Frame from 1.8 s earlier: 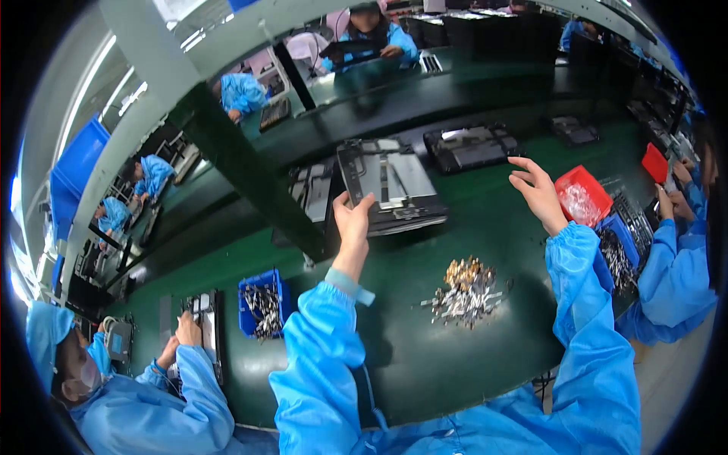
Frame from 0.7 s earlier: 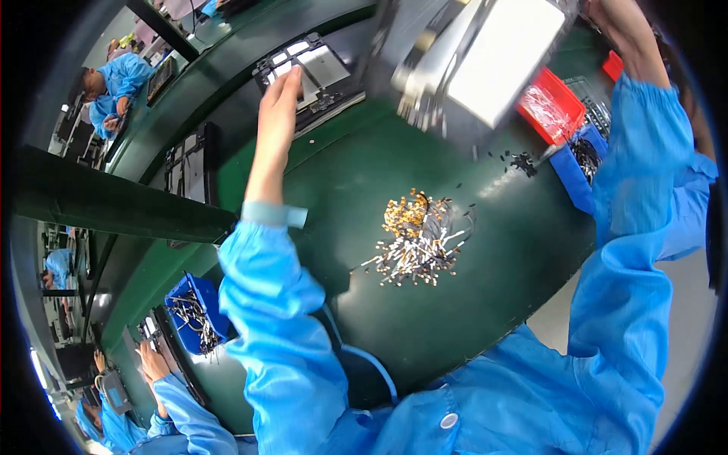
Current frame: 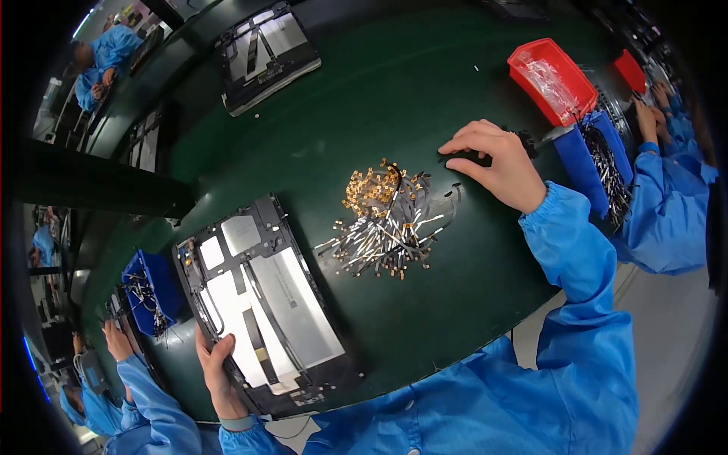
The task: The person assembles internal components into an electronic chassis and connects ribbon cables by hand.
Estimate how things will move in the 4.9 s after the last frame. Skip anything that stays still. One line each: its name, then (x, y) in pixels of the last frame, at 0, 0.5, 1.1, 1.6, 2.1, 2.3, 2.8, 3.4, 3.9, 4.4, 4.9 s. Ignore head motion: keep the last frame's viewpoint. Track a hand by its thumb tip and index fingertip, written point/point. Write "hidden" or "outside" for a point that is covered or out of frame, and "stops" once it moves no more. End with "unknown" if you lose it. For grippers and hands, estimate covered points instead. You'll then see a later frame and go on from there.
black tablet chassis with silver panels: (267, 307) (272, 269) stops
thin black ribbon cable: (454, 209) (454, 209) (454, 209) (454, 209) (454, 209) (454, 209) (474, 191) (479, 190) (486, 193) (510, 228) (489, 283)
left hand: (226, 340)/(214, 310) (251, 312)/(244, 264) (443, 255)/(451, 210) (457, 263)/(459, 214) (466, 277)/(474, 219) (467, 277)/(477, 219) (467, 279)/(471, 224) (462, 276)/(463, 222) (467, 260)/(467, 205) (474, 300)/(486, 254) (471, 324)/(486, 291)
right hand: (454, 166)/(447, 149) (469, 172)/(467, 165) (473, 171)/(470, 162) (479, 173)/(478, 159) (490, 174)/(488, 160) (487, 181)/(484, 167) (475, 194)/(466, 177) (497, 201)/(484, 177) (521, 196)/(517, 188) (527, 213)/(529, 192) (494, 307)/(506, 291)

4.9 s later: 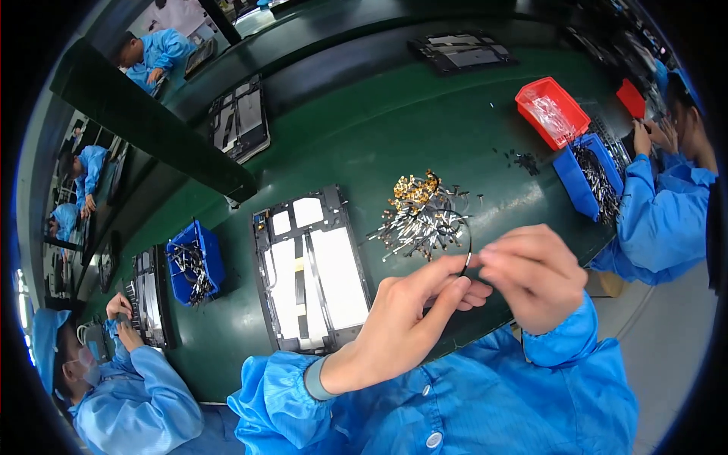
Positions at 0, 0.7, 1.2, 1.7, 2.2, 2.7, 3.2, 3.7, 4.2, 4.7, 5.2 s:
black tablet chassis with silver panels: (312, 273) (312, 273) (327, 275) (321, 264) (321, 264) (321, 264) (321, 264) (321, 264) (321, 264) (339, 237) (495, 113)
black tablet chassis with silver panels: (463, 51) (463, 51) (463, 51) (463, 51) (463, 51) (463, 51) (463, 51) (463, 51) (463, 51) (463, 51) (353, 76)
thin black ribbon cable: (470, 239) (243, 315) (305, 327) (300, 309) (290, 283) (295, 281) (298, 280) (296, 278) (298, 277) (294, 241) (450, 85)
left hand: (462, 284)/(475, 260) (253, 318)/(266, 311) (301, 330)/(320, 326) (320, 355)/(320, 340) (295, 337)/(290, 321) (299, 324)/(296, 312) (326, 321)/(316, 305) (327, 320)/(317, 307) (329, 332)/(323, 313) (309, 320)/(277, 277) (347, 101)/(311, 92)
right hand: (481, 270)/(485, 247) (554, 101)/(556, 97) (403, 327)/(394, 267) (324, 315)/(298, 303) (310, 281)/(301, 272) (310, 278)/(295, 261) (308, 269)/(303, 262) (307, 267)/(303, 260) (331, 266)/(304, 250) (418, 272)/(416, 207) (557, 178)/(557, 138)

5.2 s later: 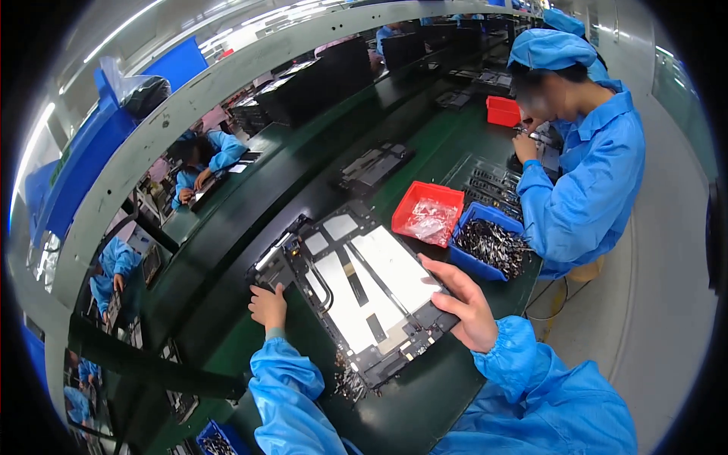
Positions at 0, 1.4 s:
black tablet chassis with silver panels: (358, 290) (276, 278)
black tablet chassis with silver panels: (279, 257) (312, 427)
left hand: (280, 289)/(252, 291) outside
right hand: (431, 301)/(421, 264) (407, 318)/(401, 311)

